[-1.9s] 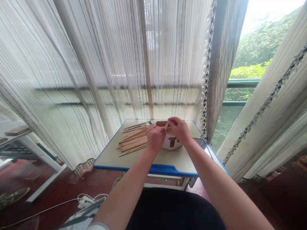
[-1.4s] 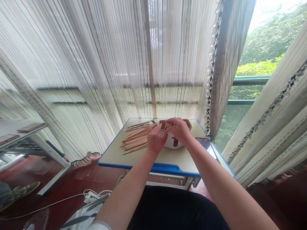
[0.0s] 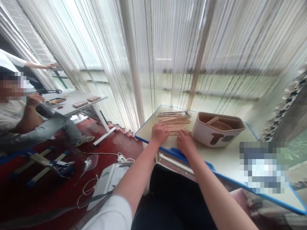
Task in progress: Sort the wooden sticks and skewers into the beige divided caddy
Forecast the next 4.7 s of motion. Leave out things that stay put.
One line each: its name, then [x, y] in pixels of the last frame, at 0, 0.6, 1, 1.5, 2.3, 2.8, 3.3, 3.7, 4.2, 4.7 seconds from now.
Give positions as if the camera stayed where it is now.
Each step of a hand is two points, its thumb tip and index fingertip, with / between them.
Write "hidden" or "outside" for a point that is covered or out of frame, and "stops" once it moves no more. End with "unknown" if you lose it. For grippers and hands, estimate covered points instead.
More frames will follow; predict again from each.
wooden stick: [172, 135] [175, 138] [176, 134] [192, 118] [211, 119] [211, 122] [208, 121] [211, 121] hidden hidden
left hand: [167, 129]/[168, 125] [172, 136]/[172, 137] [172, 135]/[172, 135] [186, 124]/[188, 121] [206, 120]/[206, 123] [209, 122]/[209, 123] [208, 123]/[207, 124] [210, 124]/[212, 120] [168, 131]/[171, 128] [170, 135]/[169, 136]
right hand: [179, 135]/[176, 130] [182, 138]/[182, 139] [187, 134]/[189, 133] [209, 112]/[205, 107] [215, 113]/[212, 113] [214, 120]/[212, 117] [212, 120]/[210, 111] [214, 121]/[212, 114] [182, 136]/[178, 131] [181, 138]/[181, 133]

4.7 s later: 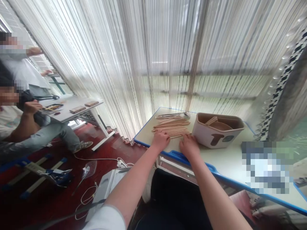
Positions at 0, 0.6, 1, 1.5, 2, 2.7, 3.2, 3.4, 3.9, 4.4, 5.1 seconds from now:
wooden stick: [174, 137] [176, 132] [207, 108] [215, 112] [212, 120] [213, 121] hidden hidden hidden hidden hidden
wooden stick: hidden hidden hidden hidden hidden hidden hidden [174, 136] [177, 136] [174, 135] [188, 124]
left hand: [170, 138]/[169, 138] [166, 134]/[166, 134] [197, 119]/[199, 117] [205, 125]/[208, 120] [206, 129]/[209, 119] [208, 131]/[210, 121] [167, 122]/[168, 122] [167, 128]/[167, 127] [177, 136]/[175, 136] [170, 129]/[171, 129] [186, 130]/[189, 125]
right hand: [182, 140]/[181, 135] [195, 123]/[189, 122] [217, 97]/[216, 88] [224, 103]/[222, 97] [216, 116]/[214, 112] [215, 126]/[224, 117] [180, 139]/[177, 131] [178, 140]/[178, 134] [188, 140]/[185, 132] [184, 137]/[183, 134] [202, 116]/[195, 120]

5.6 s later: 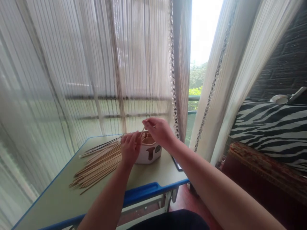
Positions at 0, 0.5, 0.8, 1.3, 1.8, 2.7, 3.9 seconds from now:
wooden stick: [142, 133] [139, 137] [140, 139] [139, 140] hidden hidden hidden
wooden stick: hidden hidden hidden hidden hidden [113, 171] [137, 135]
left hand: [139, 139]/[139, 134] [138, 142]/[138, 137] [138, 143]/[139, 139] [143, 146]/[139, 138] [96, 168]/[99, 164] [111, 170]/[110, 171] [138, 137]/[138, 137]
right hand: [144, 121]/[144, 129] [139, 128]/[138, 124] [139, 133]/[137, 133] [142, 137]/[139, 132] [121, 170]/[112, 168] [124, 165]/[123, 157] [142, 125]/[141, 128]

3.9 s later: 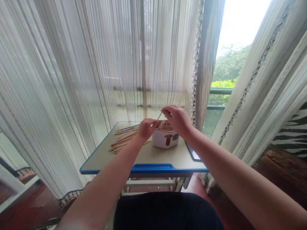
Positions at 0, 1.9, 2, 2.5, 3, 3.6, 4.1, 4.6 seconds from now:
wooden stick: hidden hidden [140, 147] [137, 147] [138, 146] [162, 113] [164, 123] [164, 123]
left hand: [158, 122]/[158, 123] [137, 145]/[135, 142] [141, 148]/[138, 147] [134, 146]/[134, 146] [135, 145]/[135, 144] [154, 125]/[156, 120] [163, 130]/[164, 124] [162, 129]/[162, 127]

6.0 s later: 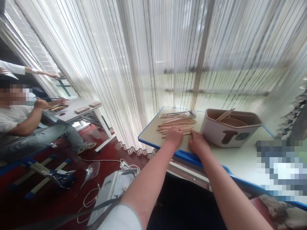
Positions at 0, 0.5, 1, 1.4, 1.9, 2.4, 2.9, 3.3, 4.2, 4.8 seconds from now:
wooden stick: [184, 134] [184, 134] [185, 135] [186, 136] [186, 134] [190, 131] [231, 99] [236, 95] [233, 111] [232, 114]
left hand: [181, 133]/[181, 134] [181, 134]/[181, 135] [183, 135]/[182, 136] [185, 135]/[180, 134] [185, 135]/[183, 135] [186, 131]/[189, 128] [224, 107]/[225, 102] [233, 104]/[235, 101] [224, 117]/[229, 113] [227, 116]/[227, 119]
right hand: [191, 138]/[190, 130] [192, 138]/[190, 132] [192, 138]/[188, 135] [191, 136]/[188, 136] [194, 133]/[191, 133] [203, 131]/[202, 128] [245, 89]/[236, 91] [260, 89]/[255, 79] [240, 101]/[236, 105] [240, 109]/[234, 106]

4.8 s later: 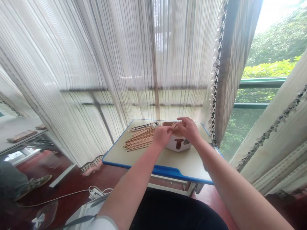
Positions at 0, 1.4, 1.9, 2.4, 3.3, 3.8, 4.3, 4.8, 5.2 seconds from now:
wooden stick: hidden [144, 147] [147, 149] [148, 148] [149, 146] [171, 117] [180, 118] [178, 122] [175, 125]
left hand: [172, 129]/[173, 131] [141, 149]/[141, 148] [141, 149]/[142, 150] [142, 150]/[143, 150] [141, 150]/[144, 148] [167, 121]/[170, 120] [177, 118]/[179, 117] [175, 116]/[177, 123] [176, 117]/[175, 125]
right hand: [179, 123]/[176, 120] [150, 152]/[148, 146] [154, 151]/[155, 145] [155, 149]/[155, 149] [160, 146]/[159, 145] [178, 111]/[175, 111] [185, 109]/[183, 108] [184, 113]/[183, 113] [182, 119]/[181, 119]

